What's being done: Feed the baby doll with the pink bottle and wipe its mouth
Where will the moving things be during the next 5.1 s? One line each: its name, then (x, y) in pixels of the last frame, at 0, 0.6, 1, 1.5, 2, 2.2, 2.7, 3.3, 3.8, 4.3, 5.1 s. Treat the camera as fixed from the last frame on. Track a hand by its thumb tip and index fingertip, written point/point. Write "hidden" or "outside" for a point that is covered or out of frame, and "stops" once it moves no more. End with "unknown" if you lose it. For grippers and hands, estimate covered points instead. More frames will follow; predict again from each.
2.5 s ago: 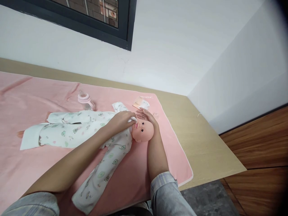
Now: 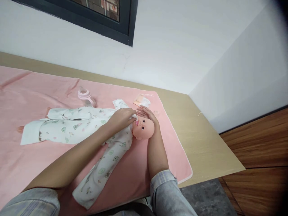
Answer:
white folded wipe: (134, 116) (134, 121) (134, 116) (119, 119) (101, 131) (116, 149) (139, 133) (142, 96) (139, 106) stops
pink baby bottle: (86, 97) (86, 97) (86, 97) (86, 97) (86, 97) (86, 97) (86, 97) (86, 97) (86, 97) (86, 97) (97, 90)
left hand: (133, 118)/(134, 119) (136, 123)/(137, 124) (136, 118)/(137, 120) (120, 123)/(121, 122) (101, 138)/(107, 135) (113, 151)/(119, 146) (132, 142)/(131, 129) (78, 125)/(79, 122) (87, 127)/(88, 124) (74, 100)/(65, 87) (98, 93)/(93, 79)
right hand: (143, 108)/(141, 106) (143, 108)/(141, 106) (144, 109)/(142, 107) (145, 112)/(144, 109) (146, 126)/(144, 120) (125, 162)/(121, 156) (151, 139)/(146, 138) (147, 100)/(145, 97) (161, 104)/(158, 101) (154, 111)/(160, 108) (154, 108)/(160, 105)

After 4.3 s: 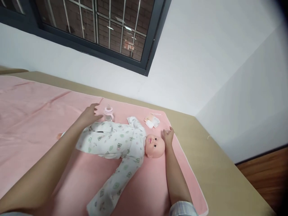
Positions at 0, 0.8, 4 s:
pink baby bottle: (108, 114) (121, 108) (170, 130)
clear bottle cap: (164, 132) (165, 131) (175, 125)
left hand: (102, 115)/(98, 105) (124, 111)/(122, 101) unknown
right hand: (164, 130)/(169, 127) (164, 127)/(170, 125) (181, 133)/(183, 133)

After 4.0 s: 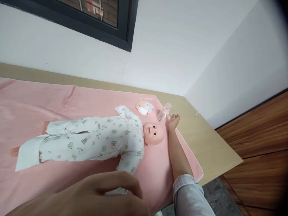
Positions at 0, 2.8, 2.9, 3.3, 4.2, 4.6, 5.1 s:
pink baby bottle: (164, 113) (163, 113) (163, 111) (148, 104) (104, 96) (86, 98) (85, 102)
clear bottle cap: (168, 107) (167, 106) (168, 105) (163, 96) (176, 98) (160, 117) (158, 117)
right hand: (174, 114)/(176, 114) (163, 110)/(171, 102) (164, 108)/(172, 101) (152, 103)/(168, 86) (169, 99)/(182, 91) (158, 117)/(164, 110) (160, 113)/(165, 111)

